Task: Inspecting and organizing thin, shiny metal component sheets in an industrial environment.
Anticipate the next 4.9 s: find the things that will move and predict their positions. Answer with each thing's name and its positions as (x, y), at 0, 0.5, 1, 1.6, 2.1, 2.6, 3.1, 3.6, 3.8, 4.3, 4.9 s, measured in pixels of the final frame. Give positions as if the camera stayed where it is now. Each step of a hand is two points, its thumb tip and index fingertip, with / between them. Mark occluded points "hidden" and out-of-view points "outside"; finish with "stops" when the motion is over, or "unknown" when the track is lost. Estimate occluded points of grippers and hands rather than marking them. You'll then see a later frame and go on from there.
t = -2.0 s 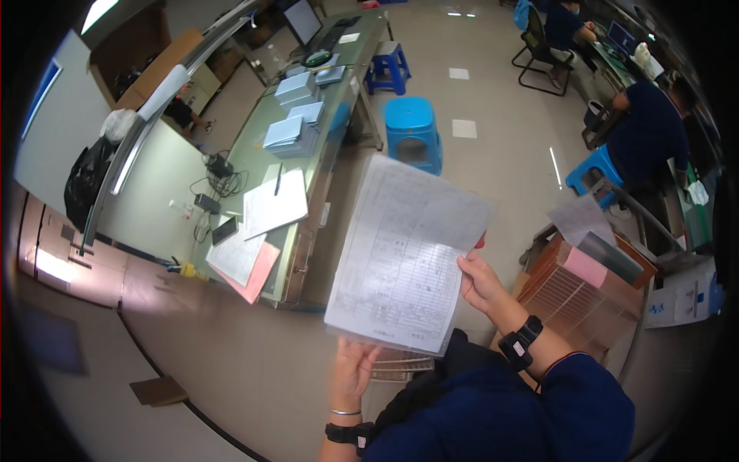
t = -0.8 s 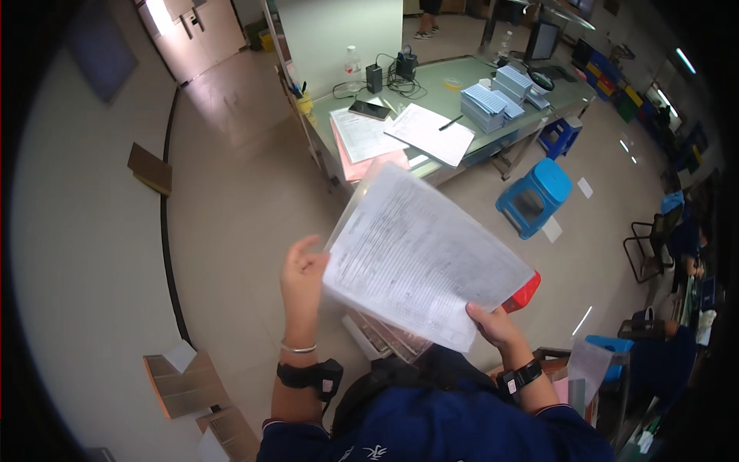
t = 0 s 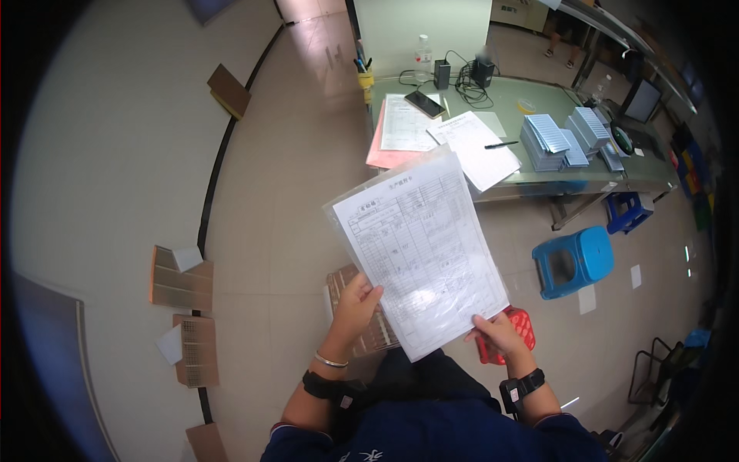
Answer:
printed form in clear plastic sleeve: (418, 252) (467, 176) (464, 166) stops
shiny patterned copper sheet: (367, 310) (367, 310) (367, 310) (367, 310) (367, 310) (367, 310) (395, 305) (406, 315) (419, 311) (427, 312) (428, 313)
left hand: (381, 288)/(385, 272) (382, 321)/(387, 313) (459, 364)/(461, 364) (483, 391)/(483, 386) (479, 400)/(479, 396) (442, 354)/(441, 352) (415, 344)/(404, 345) (432, 351)/(416, 352) (438, 355)/(423, 354) (440, 359)/(427, 356) (437, 362)/(424, 358)
right hand: (475, 316)/(466, 307) (496, 225)/(492, 228) (485, 237)/(480, 243) (482, 277)/(476, 278) (466, 293)/(462, 296) (424, 239)/(418, 232) (422, 254)/(412, 243) (437, 257)/(427, 250) (450, 248)/(440, 243) (458, 249)/(449, 250) (469, 258)/(455, 258)

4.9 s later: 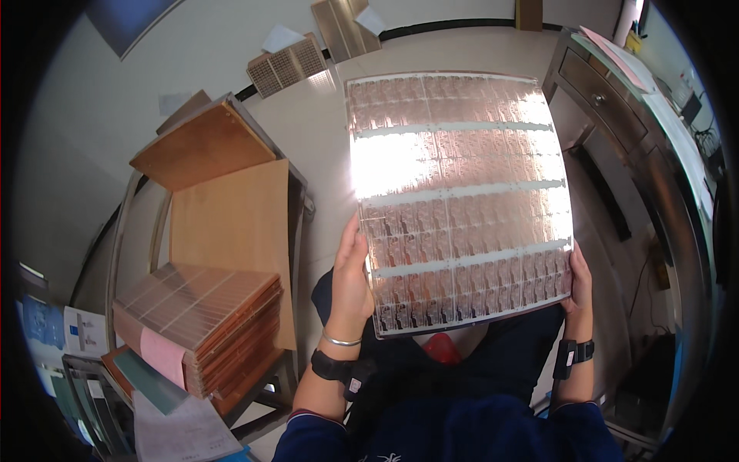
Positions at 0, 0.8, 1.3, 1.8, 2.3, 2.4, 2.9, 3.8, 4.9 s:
shiny patterned copper sheet: (462, 194) (484, 193) (488, 196) (485, 198) (478, 197) (477, 200) (484, 214) (468, 170) (480, 164)
left hand: (362, 234)/(368, 210) (365, 232)/(361, 212) (362, 233)/(360, 215) (351, 252)/(351, 235) (353, 256)/(353, 238) (357, 256)/(356, 239) (375, 262)/(378, 242) (359, 239)/(365, 229) (313, 216)/(318, 196)
right hand: (575, 251)/(561, 233) (593, 254)/(564, 236) (583, 259)/(556, 241) (566, 284)/(555, 274) (564, 285)/(554, 277) (564, 285)/(556, 276) (569, 278)/(564, 270) (612, 246)/(596, 230) (608, 253)/(601, 229)

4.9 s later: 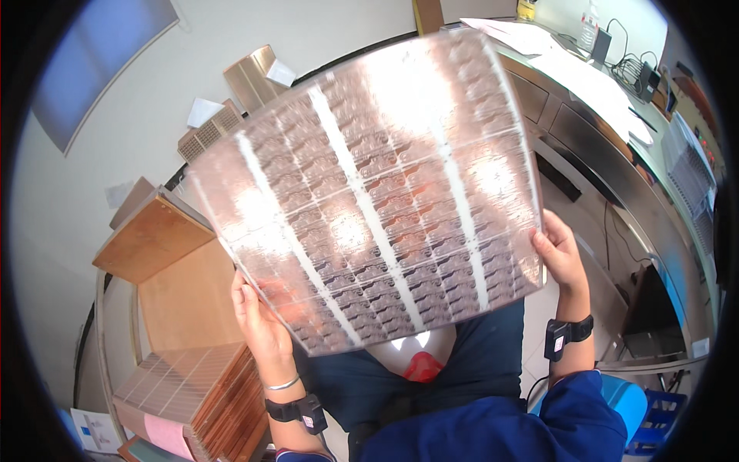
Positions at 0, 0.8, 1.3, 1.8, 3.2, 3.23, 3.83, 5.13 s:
shiny patterned copper sheet: (369, 202) (378, 229) (395, 276) (372, 261) (390, 216) (392, 215) (393, 216) (385, 221)
left hand: (245, 289)/(246, 270) (263, 307)/(264, 292) (250, 279)/(271, 267) (288, 304)/(310, 283) (277, 301)/(300, 281) (276, 301)/(300, 282) (280, 302)/(296, 284) (317, 319)/(309, 299)
right hand: (536, 234)/(525, 212) (515, 264)/(501, 250) (514, 229)/(510, 219) (500, 242)/(483, 233) (520, 241)/(502, 236) (519, 241)/(501, 236) (514, 253)/(497, 246) (512, 273)/(505, 269)

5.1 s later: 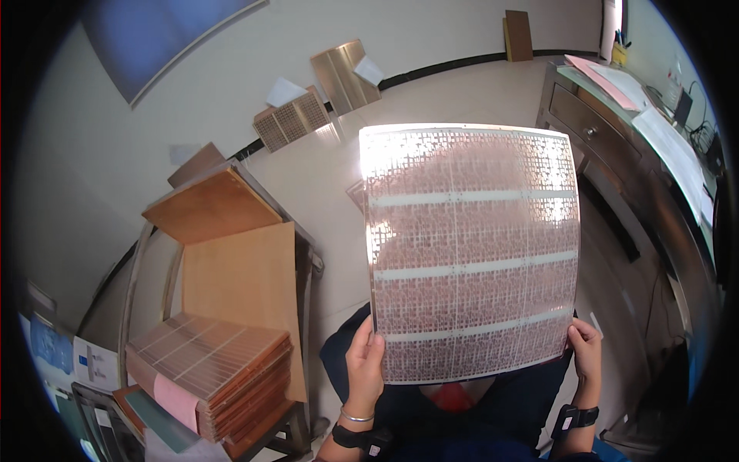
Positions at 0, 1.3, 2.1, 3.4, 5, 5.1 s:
shiny patterned copper sheet: (471, 252) (452, 229) (482, 274) (482, 289) (477, 284) (475, 283)
left hand: (381, 336)/(376, 313) (370, 331)/(374, 312) (349, 312)/(363, 299) (366, 313)/(395, 301) (363, 332)/(368, 327) (362, 332)/(366, 326)
right hand: (571, 328)/(565, 322) (609, 283)/(594, 260) (589, 300)/(571, 291) (596, 305)/(587, 295) (593, 301)/(581, 292) (593, 301)/(581, 291)

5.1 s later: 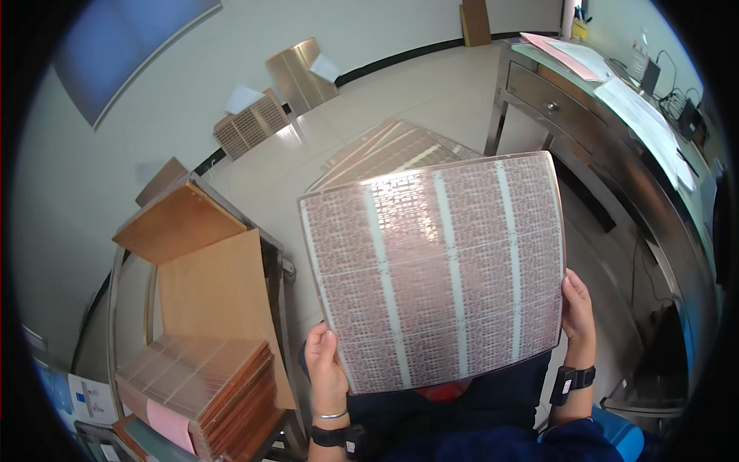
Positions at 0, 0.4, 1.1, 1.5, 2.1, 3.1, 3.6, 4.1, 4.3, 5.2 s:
shiny patterned copper sheet: (439, 271) (445, 258) (461, 341) (431, 314) (415, 229) (428, 240) (429, 243) (437, 255) (438, 247) (429, 249)
left hand: (330, 332)/(334, 326) (325, 330)/(329, 325) (296, 318)/(303, 290) (288, 300)/(315, 280) (362, 328)/(362, 304) (318, 326)/(320, 307) (314, 325)/(318, 305) (311, 325)/(316, 306) (303, 323)/(329, 305) (310, 326)/(312, 309)
right hand: (567, 277)/(554, 268) (573, 281)/(561, 270) (575, 259)/(571, 253) (562, 274)/(547, 259) (528, 295)/(514, 277) (574, 286)/(559, 267) (564, 287)/(550, 266) (538, 304)/(519, 291) (534, 298)/(514, 287) (582, 271)/(568, 252)

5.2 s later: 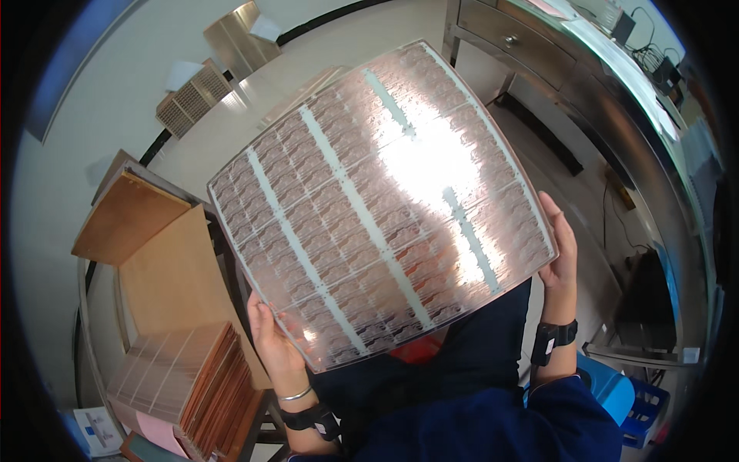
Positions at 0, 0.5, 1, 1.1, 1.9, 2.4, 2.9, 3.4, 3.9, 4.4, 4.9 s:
shiny patterned copper sheet: (375, 202) (383, 218) (382, 218) (380, 216) (376, 221) (380, 215) (388, 229) (382, 234) (384, 235) (376, 235) (380, 223)
left hand: (260, 306)/(260, 286) (259, 303)/(251, 286) (252, 305)/(248, 288) (251, 306)/(248, 290) (241, 315)/(245, 304) (256, 310)/(253, 290) (262, 309)/(272, 278) (270, 304)/(282, 274) (260, 315)/(274, 287) (255, 314)/(261, 310) (255, 314)/(261, 314)
right hand: (556, 217)/(538, 197) (531, 220)/(511, 206) (526, 221)/(505, 204) (525, 223)/(504, 207) (518, 275)/(503, 264) (524, 230)/(507, 223) (530, 225)/(517, 224) (528, 223)/(513, 218) (532, 223)/(518, 214) (539, 228)/(522, 216) (546, 229)/(529, 218)

